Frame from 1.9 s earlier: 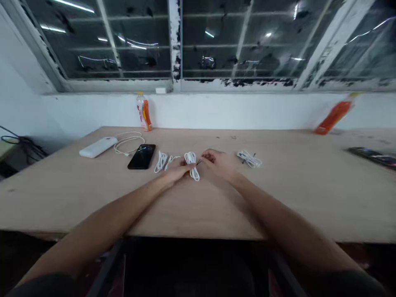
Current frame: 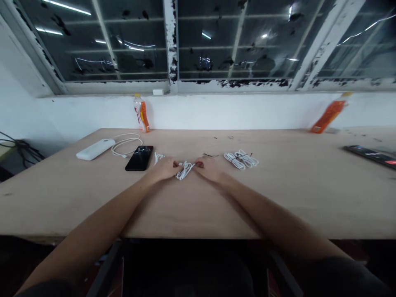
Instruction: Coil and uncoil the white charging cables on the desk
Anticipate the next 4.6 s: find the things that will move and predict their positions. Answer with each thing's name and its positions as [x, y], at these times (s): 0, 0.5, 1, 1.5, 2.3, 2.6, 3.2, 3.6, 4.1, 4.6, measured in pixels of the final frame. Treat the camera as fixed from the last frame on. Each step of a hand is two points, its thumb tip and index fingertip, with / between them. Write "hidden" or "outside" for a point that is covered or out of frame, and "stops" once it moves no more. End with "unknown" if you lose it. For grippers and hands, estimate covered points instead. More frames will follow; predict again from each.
coiled white charging cable: [184, 170] [184, 170] [186, 166] [192, 161] [193, 165] stops
left hand: [184, 166]/[179, 171] [185, 172]/[181, 177] [192, 165]/[190, 169] [180, 159]/[178, 168] [178, 158]/[180, 165] [182, 157]/[182, 164] [185, 164]/[186, 160] [186, 166]/[186, 161] [183, 159]/[184, 156] [186, 169]/[179, 171]
right hand: [194, 167]/[192, 167] [186, 166]/[187, 167] unknown

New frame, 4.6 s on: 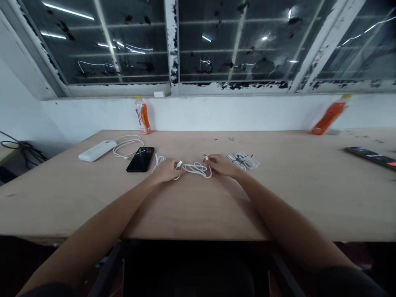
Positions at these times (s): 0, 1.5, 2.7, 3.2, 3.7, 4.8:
coiled white charging cable: [196, 169] [194, 169] [188, 165] [193, 168] [194, 168] [185, 161]
left hand: [187, 170]/[179, 173] [184, 168]/[177, 173] [192, 175]/[197, 170] [195, 175]/[196, 161] unknown
right hand: [205, 161]/[205, 167] [207, 165]/[211, 171] [187, 167]/[190, 173] [187, 165]/[190, 163] [189, 165]/[186, 168] [217, 157]/[215, 158]

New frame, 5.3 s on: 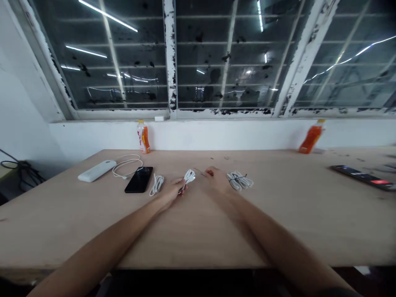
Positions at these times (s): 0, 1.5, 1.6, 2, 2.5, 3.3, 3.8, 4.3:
coiled white charging cable: [188, 178] [191, 183] [192, 184] [191, 186] [189, 189] [190, 188] [201, 190] [223, 184]
coiled white charging cable: [157, 184] [157, 184] [157, 184] [157, 184] [157, 184] [157, 184] [159, 179] [160, 176]
thin black twist tie: [200, 172] [183, 186] [184, 187] hidden hidden hidden hidden hidden
right hand: [206, 174]/[204, 174] [186, 191]/[186, 197] [188, 192]/[187, 198] [193, 186]/[193, 192] [192, 190]/[193, 198] [194, 187]/[190, 190] [205, 186]/[206, 193] [209, 172]/[208, 176]

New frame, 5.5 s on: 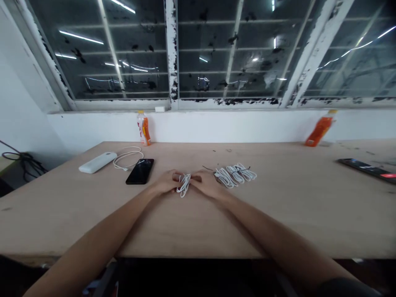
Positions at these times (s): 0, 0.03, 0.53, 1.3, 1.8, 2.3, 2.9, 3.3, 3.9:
coiled white charging cable: [184, 185] [185, 185] [187, 186] [189, 184] [194, 183] [195, 182] [192, 180] stops
left hand: [188, 185]/[185, 178] [188, 185]/[186, 178] [188, 186]/[191, 178] [184, 186]/[181, 186] [194, 187]/[192, 189] [185, 183]/[180, 190] [181, 167]/[180, 171] [184, 171]/[182, 171] [187, 177]/[186, 177]
right hand: [189, 180]/[188, 179] [189, 180]/[188, 180] [195, 182]/[191, 175] [197, 179]/[196, 169] [193, 176]/[195, 182] [194, 179]/[195, 182] [203, 169]/[202, 171] [199, 175]/[200, 173] [197, 177]/[195, 175]

